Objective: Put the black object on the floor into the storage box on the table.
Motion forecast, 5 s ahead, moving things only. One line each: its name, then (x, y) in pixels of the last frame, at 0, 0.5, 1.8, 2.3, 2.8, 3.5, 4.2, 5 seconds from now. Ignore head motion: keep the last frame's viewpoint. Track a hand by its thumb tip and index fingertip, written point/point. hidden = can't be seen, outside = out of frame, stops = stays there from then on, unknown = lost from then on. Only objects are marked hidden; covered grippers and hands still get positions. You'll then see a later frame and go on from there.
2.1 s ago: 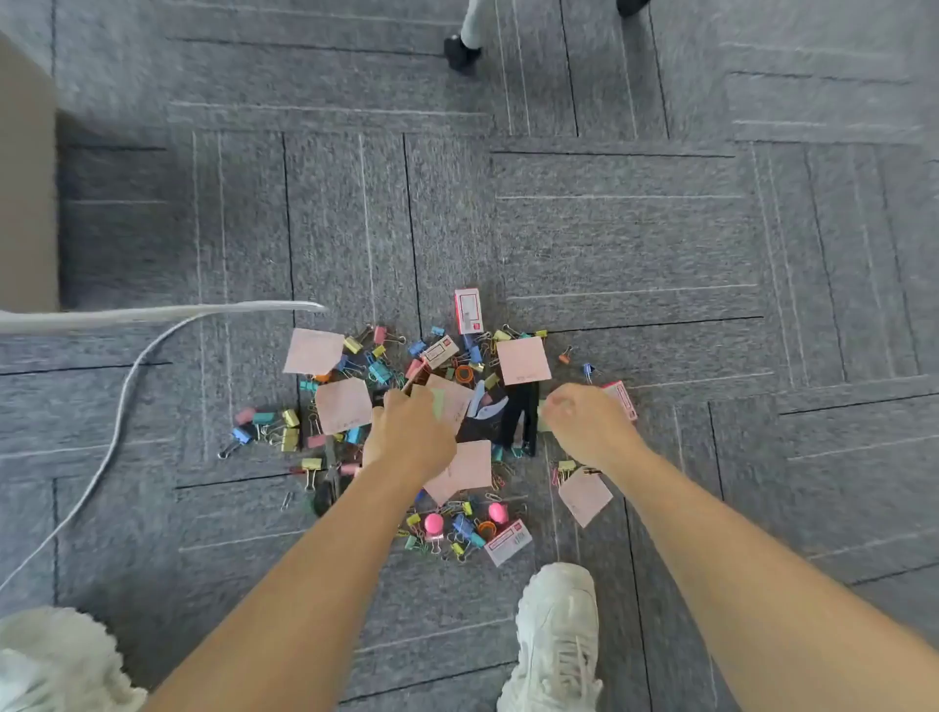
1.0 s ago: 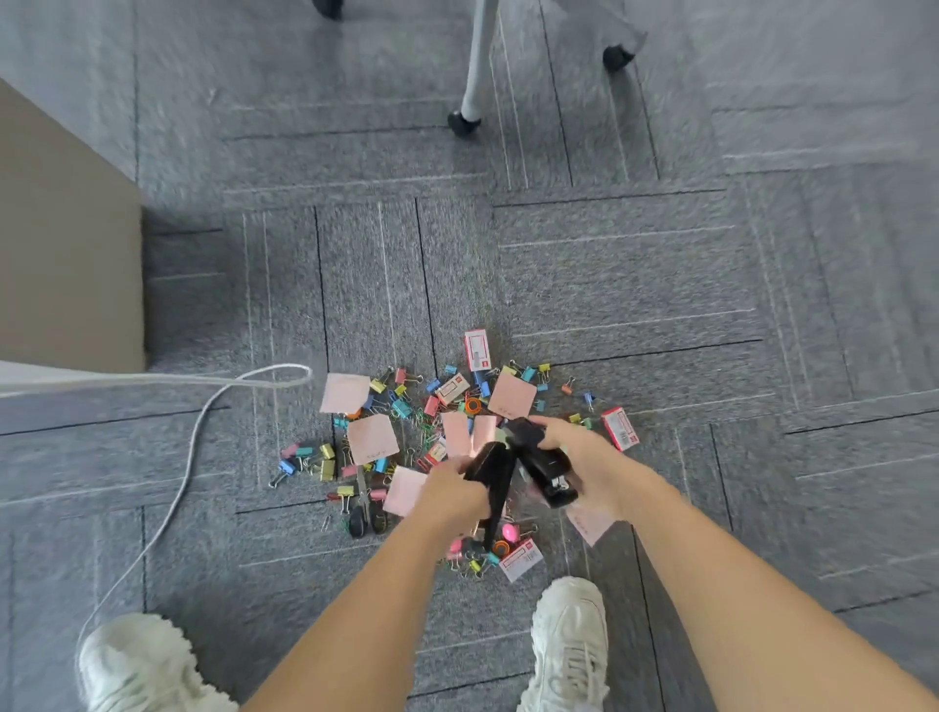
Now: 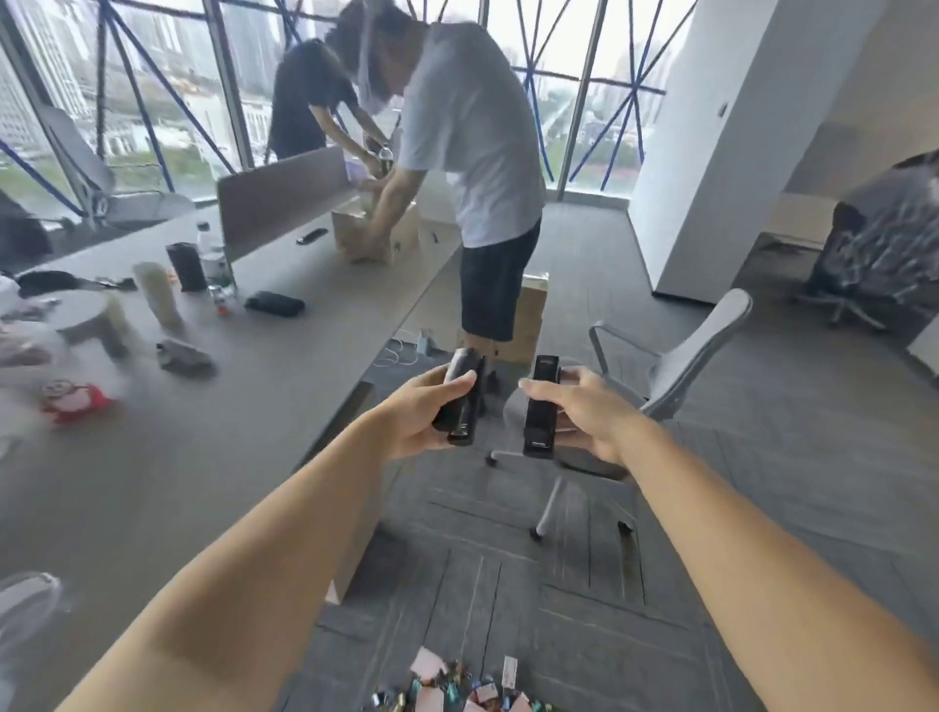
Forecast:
black stapler: (462, 393) outside outside outside outside outside outside outside
black stapler: (541, 405) outside outside outside outside outside outside outside
left hand: (475, 382)/(481, 372) outside outside outside outside outside outside outside
right hand: (518, 385)/(542, 374) outside/(2, 259) outside outside outside outside outside outside

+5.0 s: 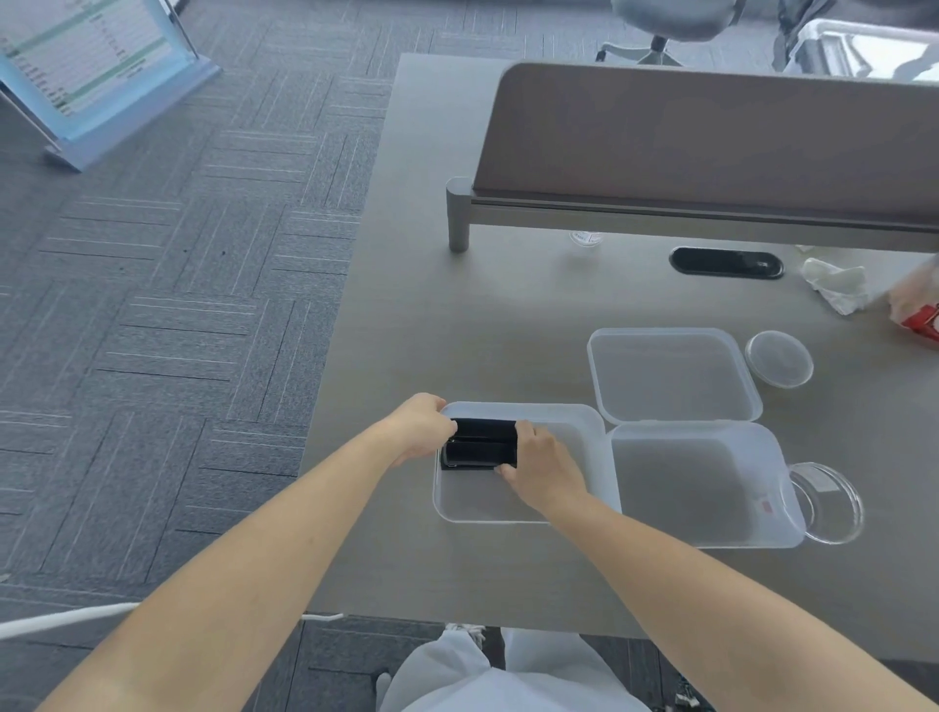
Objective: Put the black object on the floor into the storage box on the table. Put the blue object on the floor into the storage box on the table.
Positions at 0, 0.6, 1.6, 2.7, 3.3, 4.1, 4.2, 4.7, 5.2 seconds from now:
left hand: (445, 430)/(459, 427) (497, 414)/(498, 395) outside outside outside outside outside outside outside
right hand: (501, 461)/(520, 439) (584, 432)/(585, 430) outside outside outside outside outside outside outside

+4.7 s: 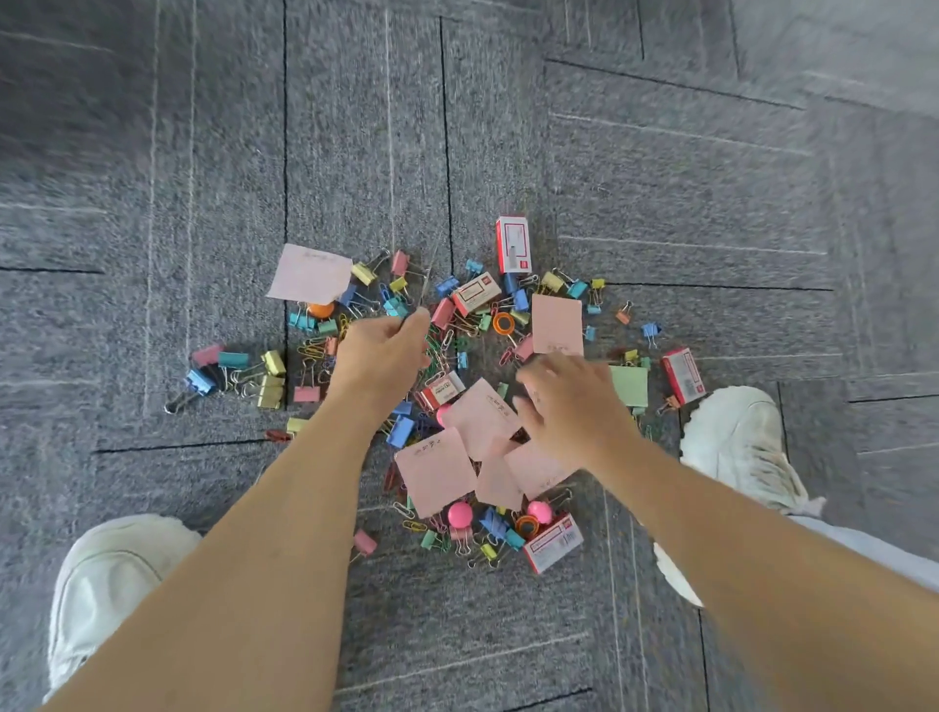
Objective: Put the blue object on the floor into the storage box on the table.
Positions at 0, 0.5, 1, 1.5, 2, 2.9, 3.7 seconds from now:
black-handled scissors: (425, 311) (458, 348) (463, 357) (470, 381) (506, 361) hidden hidden
light blue staple remover: hidden hidden (597, 427) (501, 405) (511, 389) (923, 705) hidden
pink sticky note: (540, 465) (507, 468) (579, 466) (476, 471) (464, 473) (464, 473) hidden
left hand: (419, 309)/(422, 356) (440, 349)/(453, 381) (455, 341)/(459, 377) (470, 349)/(467, 397) (500, 344)/(506, 397) outside unknown
right hand: (516, 393)/(515, 369) (491, 479)/(514, 417) (593, 443)/(595, 417) (508, 436)/(516, 405) (516, 412)/(527, 377) unknown

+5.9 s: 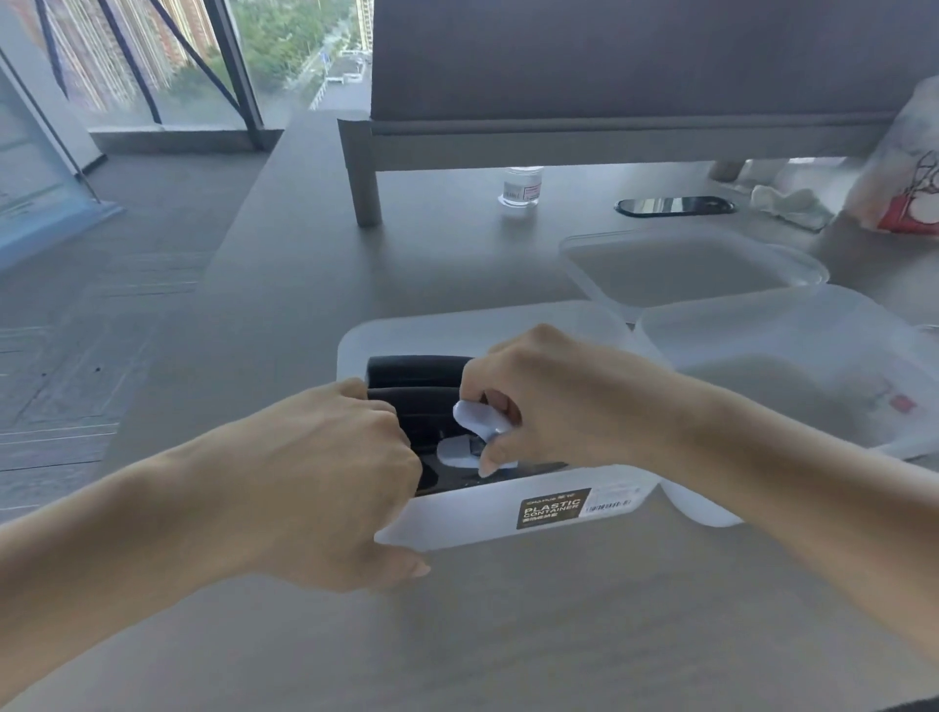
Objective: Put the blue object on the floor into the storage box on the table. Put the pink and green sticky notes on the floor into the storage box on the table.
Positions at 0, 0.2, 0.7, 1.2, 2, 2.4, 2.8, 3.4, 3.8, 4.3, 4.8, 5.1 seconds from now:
right hand: (480, 465)/(510, 421) (485, 451)/(502, 414) (475, 430)/(521, 420) (515, 401)/(567, 397) unknown

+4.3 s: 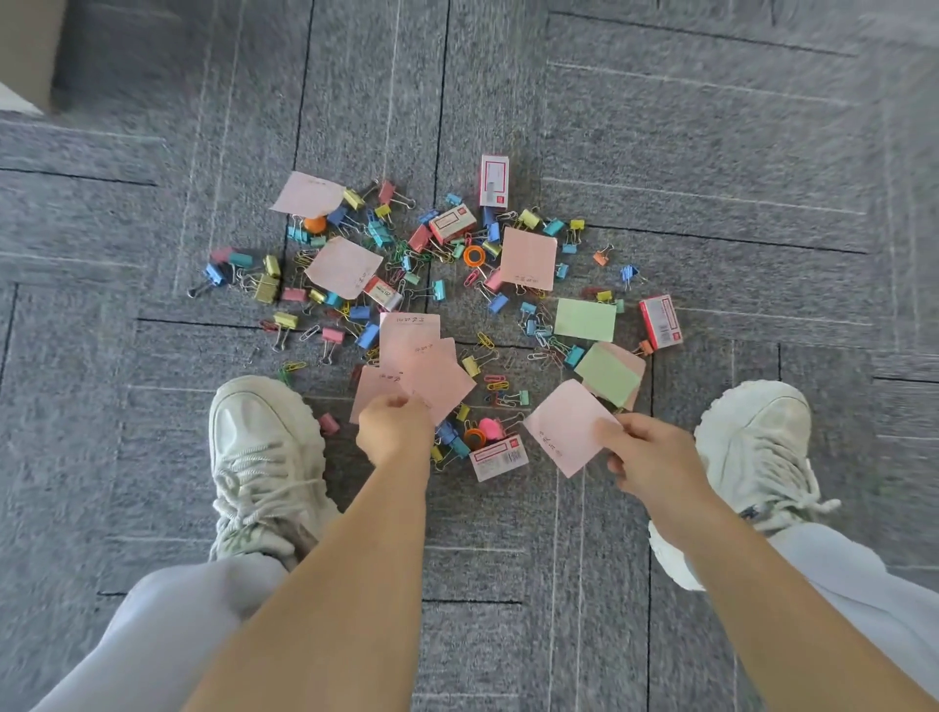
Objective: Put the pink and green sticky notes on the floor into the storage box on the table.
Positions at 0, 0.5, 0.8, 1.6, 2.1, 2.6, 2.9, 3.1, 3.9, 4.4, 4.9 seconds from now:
pink sticky note: (569, 427) (607, 432) (627, 383) (670, 357) (615, 322) (468, 392) (510, 495) (549, 560) (297, 195) (154, 310) (241, 263)
pink sticky note: (437, 379) (461, 365) (572, 348) (661, 345) (604, 310) (463, 386) (508, 489) (546, 558) (292, 195) (140, 306) (228, 259)
pink sticky note: hidden hidden hidden (452, 354) (452, 354) (452, 354) (452, 354) (452, 354) (452, 354) (448, 364) (469, 373)
left hand: (413, 397)/(415, 400) (419, 375)/(421, 368) (544, 331)/(541, 334) (665, 329)/(677, 350) (603, 319)/(614, 301) (456, 340)/(438, 393) (481, 460)/(521, 455) (485, 487)/(570, 473) (274, 127)/(379, 66) (169, 182)/(252, 190) (188, 204)/(149, 258)
right hand: (595, 423)/(586, 427) (635, 429)/(627, 427) (657, 378)/(651, 381) (670, 369)/(669, 373) (626, 330)/(620, 345) (509, 363)/(501, 420) (568, 477)/(544, 535) (665, 539)/outside (688, 135)/(613, 301) (450, 336)/(451, 330) (461, 321)/(459, 326)

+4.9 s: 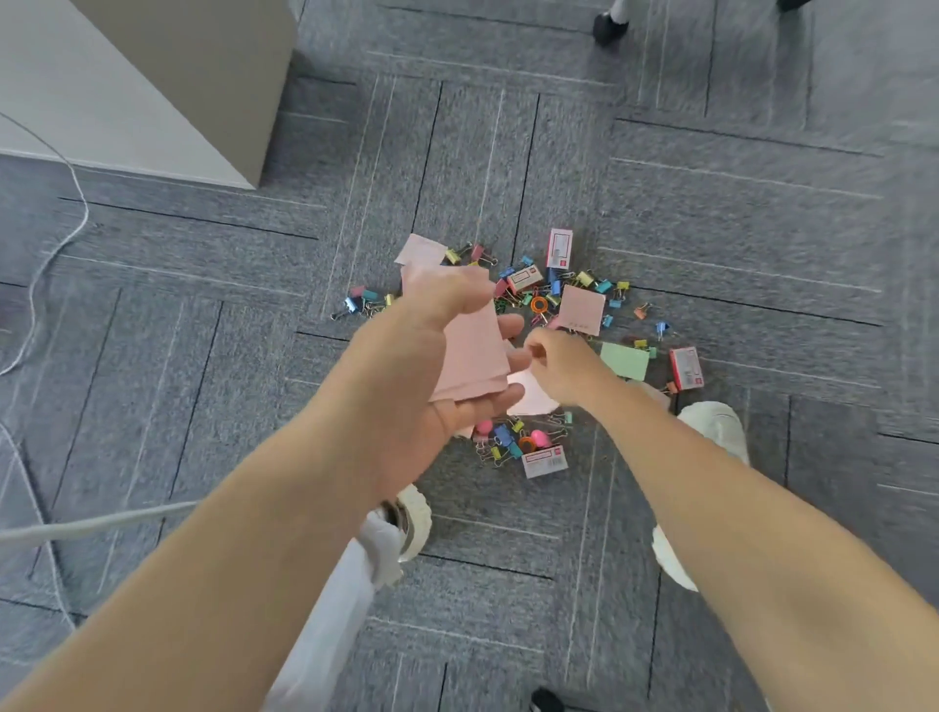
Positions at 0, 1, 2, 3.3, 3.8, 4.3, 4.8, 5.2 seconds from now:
pink sticky note: (464, 338) hidden (387, 377) hidden hidden hidden (413, 369) (411, 387)
pink sticky note: (464, 338) hidden (387, 377) hidden hidden hidden (413, 369) (411, 387)
pink sticky note: (531, 393) (622, 377) (392, 382) hidden hidden hidden (414, 371) (419, 398)
pink sticky note: hidden hidden (463, 433) (563, 439) (569, 420) (576, 417) (413, 370) (413, 389)
left hand: (446, 313)/(452, 341) (694, 243)/(753, 359) (404, 316)/(427, 353) (594, 265)/(645, 360) (610, 272)/(654, 364) (626, 295)/(667, 407) (432, 311)/(458, 334) (440, 339)/(454, 363)
right hand: (532, 357)/(530, 360) (616, 307)/(628, 304) (479, 389)/(477, 382) (552, 339)/(585, 289) (579, 353)/(598, 360) (581, 347)/(602, 350) (490, 339)/(493, 351) (495, 357)/(491, 351)

